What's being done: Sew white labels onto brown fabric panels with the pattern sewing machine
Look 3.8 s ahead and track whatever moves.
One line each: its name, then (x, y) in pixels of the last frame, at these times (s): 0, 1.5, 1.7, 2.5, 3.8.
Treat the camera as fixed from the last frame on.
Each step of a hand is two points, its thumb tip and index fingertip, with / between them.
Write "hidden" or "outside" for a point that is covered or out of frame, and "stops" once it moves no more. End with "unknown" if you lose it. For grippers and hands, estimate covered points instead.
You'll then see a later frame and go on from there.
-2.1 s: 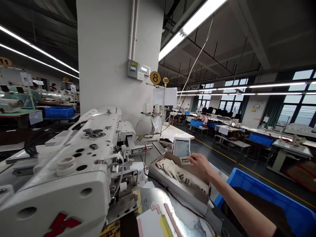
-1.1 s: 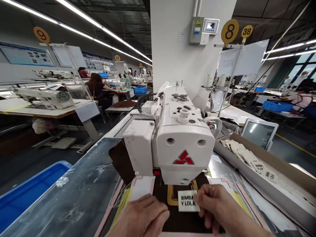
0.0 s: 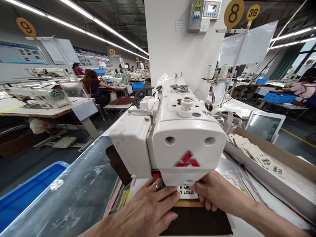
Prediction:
white BIMBA Y LOLA label: (188, 190) (187, 236) (192, 231) (191, 191) (188, 193)
right hand: (194, 188)/(198, 195) outside (192, 218)/(198, 229) (194, 183)/(192, 188) (196, 188)/(193, 196)

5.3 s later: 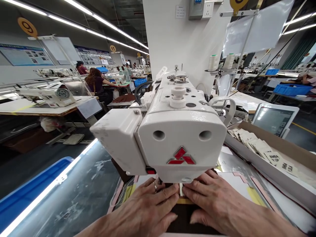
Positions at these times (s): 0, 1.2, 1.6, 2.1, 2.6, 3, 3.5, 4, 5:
left hand: (175, 214)/(183, 195) (180, 225)/(186, 196) (164, 223)/(179, 197) (163, 224)/(175, 199) (162, 222)/(175, 200) (161, 222)/(175, 201) (161, 218)/(175, 201) (163, 220)/(175, 204) (162, 220)/(175, 200)
right hand: (187, 221)/(181, 192) (188, 226)/(183, 195) (188, 216)/(182, 196) (191, 214)/(184, 199) (191, 215)/(182, 196) (190, 216)/(181, 197) (188, 215)/(179, 198) (188, 214)/(182, 196) (190, 212)/(182, 197)

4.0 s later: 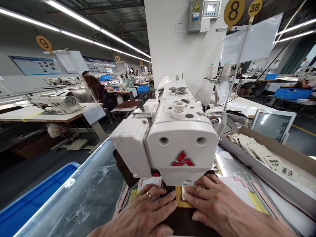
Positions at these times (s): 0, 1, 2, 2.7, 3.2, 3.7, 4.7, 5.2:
white BIMBA Y LOLA label: (184, 193) (183, 193) (182, 186) (173, 194) (173, 193) (179, 193) stops
brown fabric panel: (184, 217) (184, 217) (183, 203) (167, 218) (174, 219) (180, 214) stops
left hand: (167, 222)/(178, 206) (165, 223)/(177, 204) (165, 207)/(177, 191) (141, 220)/(152, 204) (166, 217)/(168, 200) (169, 219)/(180, 194) (173, 227)/(183, 195) (173, 225)/(182, 202)
right hand: (191, 217)/(185, 200) (193, 215)/(184, 200) (192, 195)/(186, 193) (193, 223)/(186, 203) (188, 226)/(181, 203) (186, 227)/(181, 202) (192, 213)/(184, 200) (187, 224)/(180, 203)

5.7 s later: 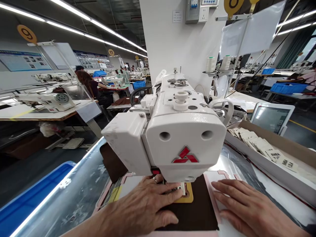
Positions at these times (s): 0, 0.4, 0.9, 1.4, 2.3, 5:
white BIMBA Y LOLA label: (178, 188) (177, 189) (179, 188) (180, 186) (174, 181) (145, 234)
brown fabric panel: (193, 209) (192, 209) (191, 209) (192, 207) (188, 195) outside
left hand: (173, 221)/(183, 193) (170, 224)/(184, 193) (171, 225)/(185, 194) (170, 213)/(185, 189) (162, 204)/(173, 180) (137, 230)/outside

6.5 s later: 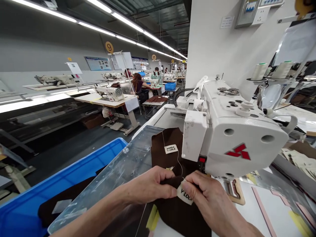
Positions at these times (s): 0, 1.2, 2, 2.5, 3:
white BIMBA Y LOLA label: (186, 194) (178, 170) (181, 171) (189, 179) (187, 183)
brown fabric panel: (180, 209) (181, 185) (179, 184) (180, 196) (175, 206)
left hand: (179, 195)/(168, 194) (169, 179)/(177, 174) (167, 182)/(179, 169) (182, 187)/(181, 194) (183, 197)/(173, 204)
right hand: (186, 182)/(187, 193) (204, 196)/(198, 187) unknown

